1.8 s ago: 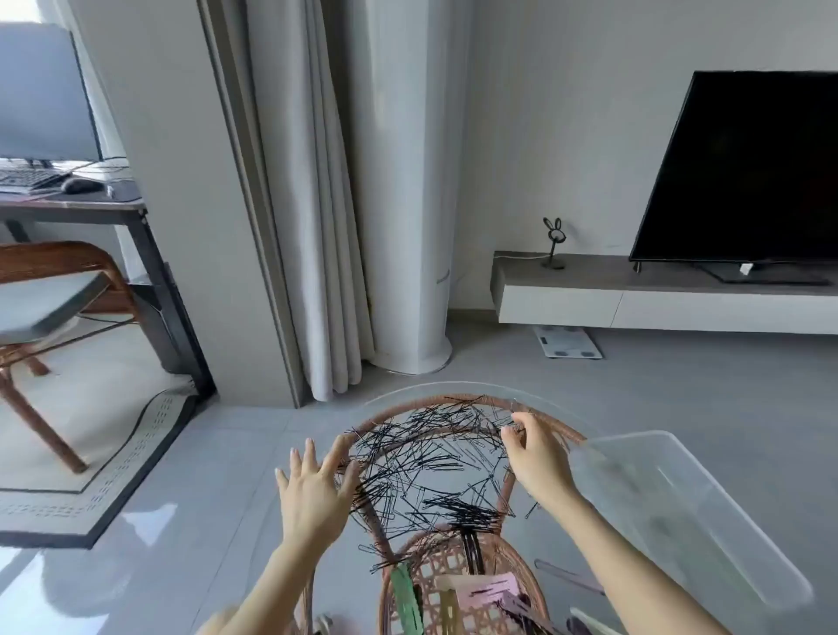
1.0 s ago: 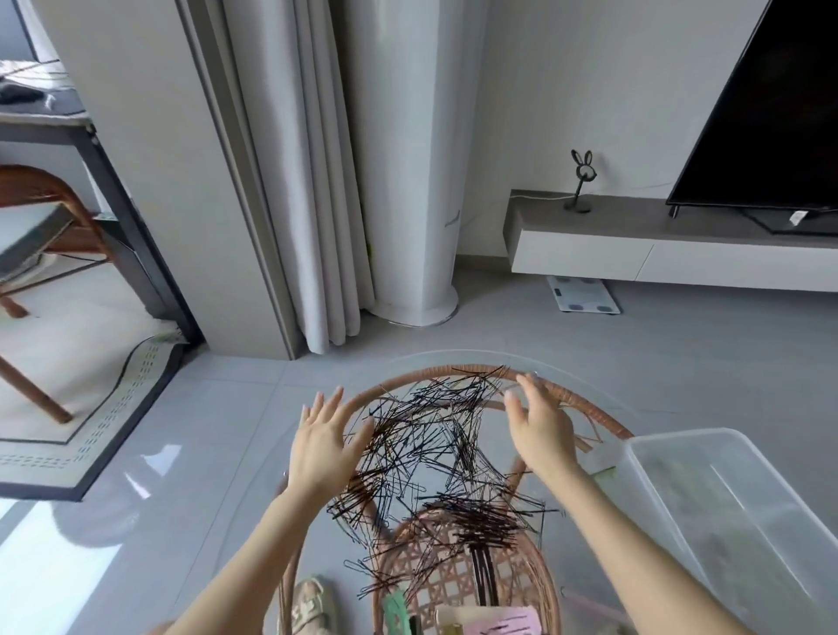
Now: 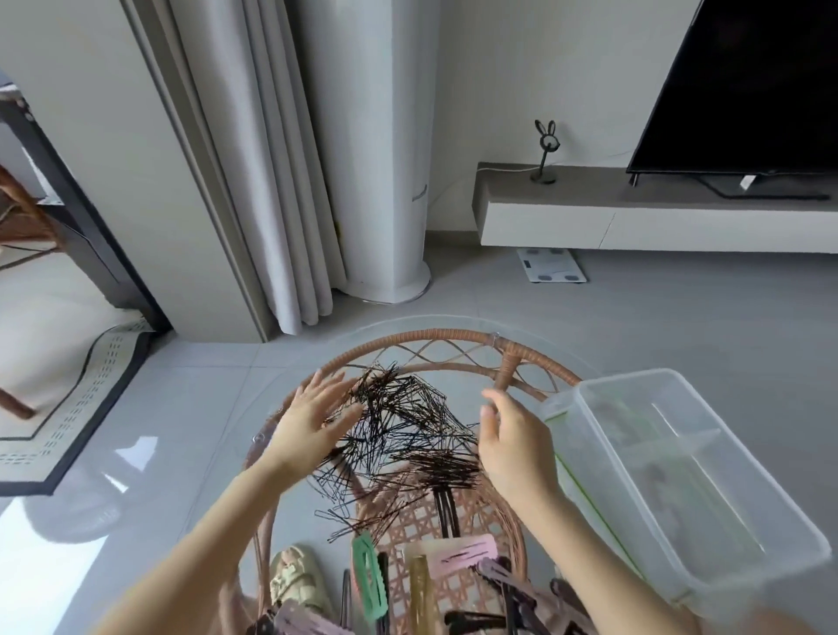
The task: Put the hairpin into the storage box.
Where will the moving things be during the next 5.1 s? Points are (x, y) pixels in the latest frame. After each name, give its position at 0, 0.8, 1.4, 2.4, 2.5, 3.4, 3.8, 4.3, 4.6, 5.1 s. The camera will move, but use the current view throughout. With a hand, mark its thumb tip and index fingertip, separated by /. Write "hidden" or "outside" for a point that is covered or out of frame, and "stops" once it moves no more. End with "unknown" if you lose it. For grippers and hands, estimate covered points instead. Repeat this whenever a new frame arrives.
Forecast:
clear plastic storage box: (683, 478) (683, 478) (683, 478) (683, 478) (683, 478) (628, 485) (623, 493) stops
green-rimmed box lid: (655, 504) (655, 504) (655, 504) (655, 504) (655, 504) (611, 511) (602, 515) stops
green hair clip: (369, 576) (369, 576) (369, 576) (376, 589) (375, 591) (368, 604) stops
pink hair clip: (461, 555) (461, 555) (461, 555) (447, 553) (431, 535) (445, 553) stops
bunch of black hair clips: hidden outside outside outside outside outside outside outside (550, 602) (614, 519)
long dark hair clip: hidden hidden hidden hidden hidden hidden hidden (342, 569) (330, 525) (621, 461)
left hand: (368, 404)/(359, 374) (407, 455)/(398, 404) outside/(412, 588) outside/(392, 545) (426, 614)/(410, 529) (379, 561)/(370, 518) outside/(347, 553) (311, 605)/(330, 583) (289, 554)/(312, 544) (572, 460)/(596, 455)
right hand: (486, 399)/(481, 381) (474, 453)/(468, 416) outside/(515, 556) outside/(414, 627) outside/(425, 583) (588, 552)/(604, 602) outside/(488, 561) outside (542, 580)/(540, 574) (645, 507)/(641, 532)

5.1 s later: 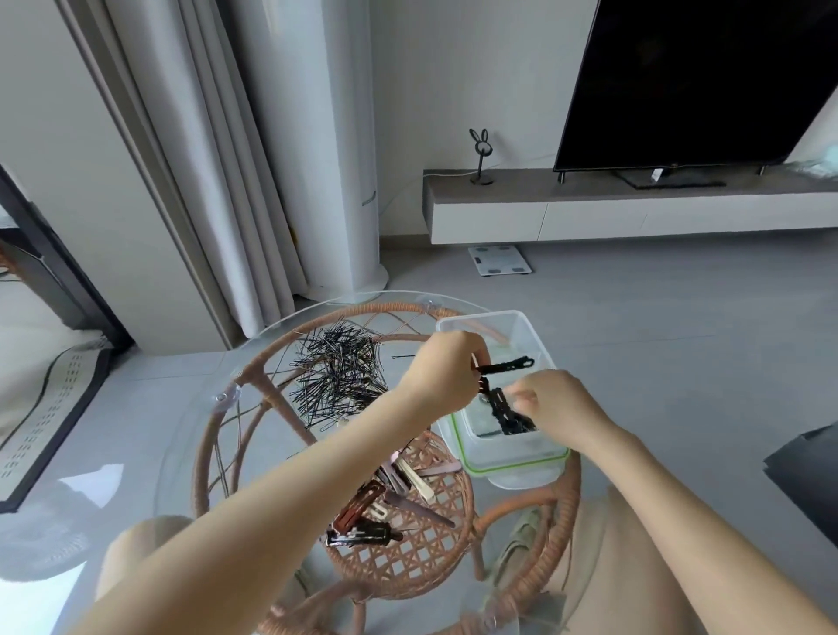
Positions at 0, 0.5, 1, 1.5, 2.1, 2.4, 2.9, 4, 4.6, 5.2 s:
green hair clip: (308, 466) (308, 466) (308, 466) (308, 466) (308, 466) (308, 466) (308, 466) (326, 456) (308, 441) (369, 365)
long dark hair clip: (505, 365) (515, 404) (515, 404) (515, 404) hidden hidden hidden hidden hidden hidden
reddish-brown hair clip: (357, 507) (357, 507) (348, 498) (340, 491) (346, 409) (410, 356) (523, 367) (499, 420) stops
left hand: (463, 362)/(483, 360) (492, 375)/(506, 368) (368, 567)/(380, 495) (323, 511)/(335, 498) (329, 408)/(331, 408) (393, 354)/(397, 355) (500, 373)/(502, 376) (347, 475)/(342, 453) (318, 454)/(314, 452) (362, 386)/(364, 378)
right hand: (528, 401)/(526, 419) (542, 391)/(530, 386) (401, 514)/(382, 460) (423, 506)/(402, 492) (460, 454)/(440, 425) (515, 394)/(505, 372) (604, 371)/(596, 371) (369, 485)/(365, 458) (452, 412)/(446, 401) (502, 396)/(482, 385)

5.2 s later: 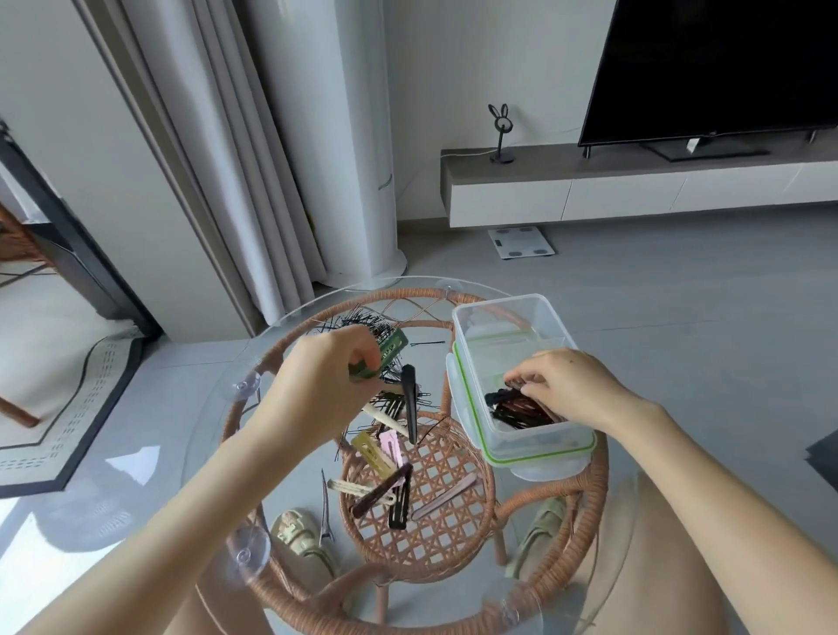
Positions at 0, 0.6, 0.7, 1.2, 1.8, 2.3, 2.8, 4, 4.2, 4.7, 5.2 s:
green hair clip: (380, 354) (554, 370) (551, 409) hidden hidden hidden hidden hidden hidden hidden hidden
pink hair clip: (393, 448) (393, 448) (393, 448) (393, 448) (393, 448) (393, 448) (393, 448) (392, 477) (389, 410) (412, 422) (551, 388)
cream hair clip: (386, 420) (386, 420) (386, 420) (386, 420) (386, 420) (386, 420) (386, 420) (386, 420) (381, 416) (395, 405) (446, 398)
left hand: (375, 375)/(377, 366) (513, 379)/(524, 371) (504, 397)/(524, 391) (409, 404)/(411, 391) (390, 503)/(349, 468) (376, 503)/(373, 477) (348, 486)/(342, 480) (308, 511)/(327, 490) (308, 444)/(294, 464) (347, 368)/(339, 393) (537, 356)/(510, 370)
right hand: (523, 384)/(501, 372) (612, 372)/(594, 364) (605, 376)/(590, 370) (467, 477)/(447, 452) (406, 469)/(396, 476) (401, 511)/(370, 474) (400, 495)/(396, 471) (392, 474)/(399, 470) (394, 406)/(405, 414) (405, 414)/(413, 418) (547, 393)/(555, 390)

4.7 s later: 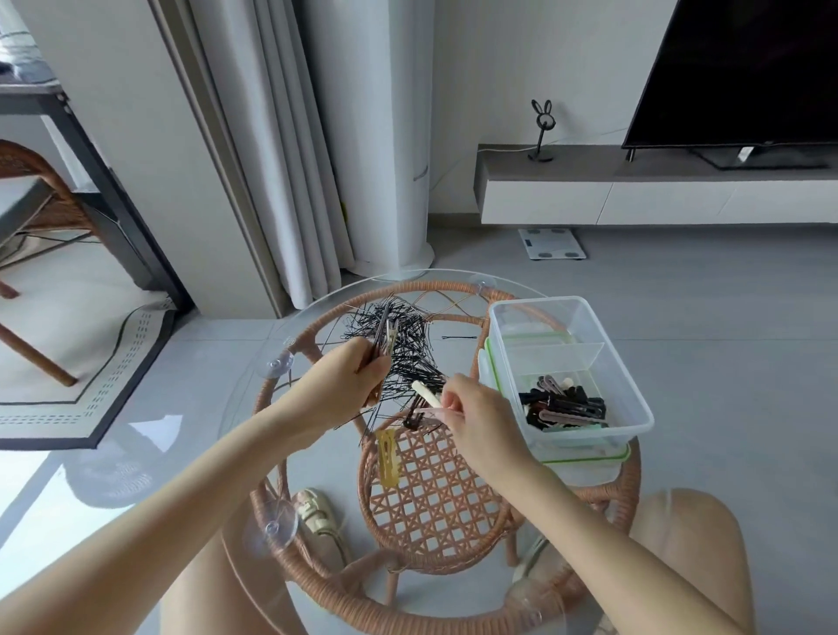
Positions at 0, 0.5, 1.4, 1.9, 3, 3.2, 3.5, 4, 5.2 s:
pile of black bobby pins: (397, 347) (397, 347) (397, 347) (397, 347) (397, 347) (397, 347) (397, 347) (392, 359) (377, 440)
pink hair clip: (445, 414) (592, 394) (591, 416) stops
mustard yellow hair clip: (388, 458) (389, 454) (392, 447) (408, 396) (555, 416) stops
cream hair clip: (428, 395) (480, 394) (572, 392) stops
black rectangular hair clip: (414, 416) (410, 416) (405, 415) (470, 344) (600, 385) (585, 398) (603, 397) stops
left hand: (387, 354)/(378, 379) (578, 360)/(548, 371) (400, 448)/(385, 446) (407, 398)/(403, 405) (522, 308)/(519, 325) (539, 302)/(536, 305) (418, 272)/(416, 280) (397, 295)/(400, 287) (393, 382)/(401, 351)
right hand: (438, 405)/(446, 410) (587, 398)/(596, 395) (442, 420)/(429, 423) (472, 341)/(469, 339) (593, 370)/(587, 349) (577, 355)/(568, 349) (457, 334)/(449, 312) (421, 310)/(446, 296) (399, 405)/(410, 379)

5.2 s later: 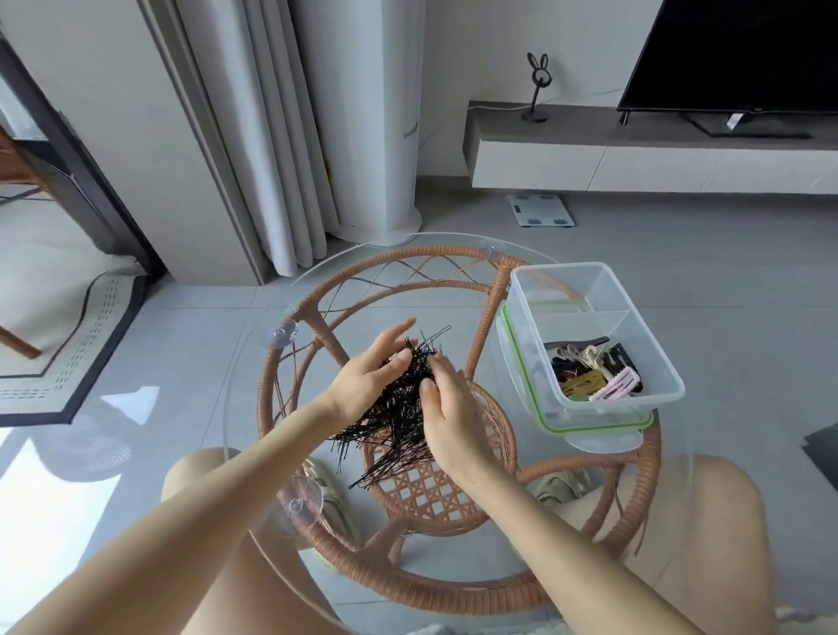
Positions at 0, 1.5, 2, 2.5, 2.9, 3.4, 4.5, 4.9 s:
pile of black bobby pins: (397, 412) (408, 395) (408, 395) (408, 395) (408, 395) (408, 395) (401, 363) (396, 377)
small bunch of black bobby pins: hidden (440, 344) (524, 249) (542, 301) (553, 307) stops
small bunch of black bobby pins: hidden (357, 341) (390, 295) (475, 256) (569, 246) (575, 303) (558, 307) (558, 307)
left hand: (414, 352)/(419, 319) (345, 356)/(344, 358) (372, 313)/(376, 313) (460, 267)/(458, 265) (550, 250)/(545, 250) (582, 297)/(574, 279) (416, 402)/(384, 325) (398, 339)/(385, 309)
right hand: (421, 376)/(428, 349) (443, 339)/(437, 332) (527, 253)/(523, 244) (551, 301)/(541, 297) (606, 262)/(584, 260) (631, 257)/(609, 254) (406, 402)/(422, 301) (400, 409)/(389, 328)

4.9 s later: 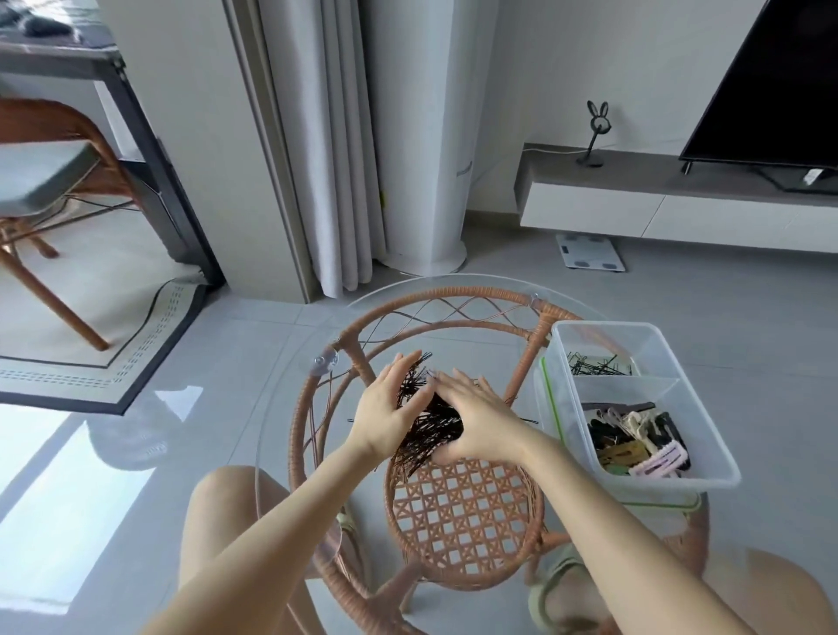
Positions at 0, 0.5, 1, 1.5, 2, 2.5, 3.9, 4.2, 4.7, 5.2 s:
pile of black bobby pins: (427, 419) (431, 415) (431, 416) (431, 416) (431, 416) (431, 416) (431, 416) (431, 401) (432, 427) (434, 434)
small bunch of black bobby pins: hidden hidden (469, 393) (561, 309) (577, 358) (596, 363) stops
small bunch of black bobby pins: hidden hidden (396, 425) (395, 414) (406, 385) (502, 298) (601, 362) stops
left hand: (433, 383)/(423, 349) (430, 467)/(409, 386) (398, 432)/(381, 428) (396, 422)/(388, 428) (400, 395)/(391, 397) (499, 296)/(493, 291) (391, 424)/(379, 391) (409, 386)/(388, 362) (430, 357)/(440, 356) (438, 477)/(422, 392)
right hand: (427, 453)/(425, 368) (454, 447)/(453, 395) (466, 405)/(474, 405) (563, 323)/(556, 311) (569, 372)/(565, 352) (633, 327)/(629, 316) (472, 471)/(499, 404) (432, 420)/(448, 383) (441, 371)/(444, 352) (430, 486)/(452, 391)

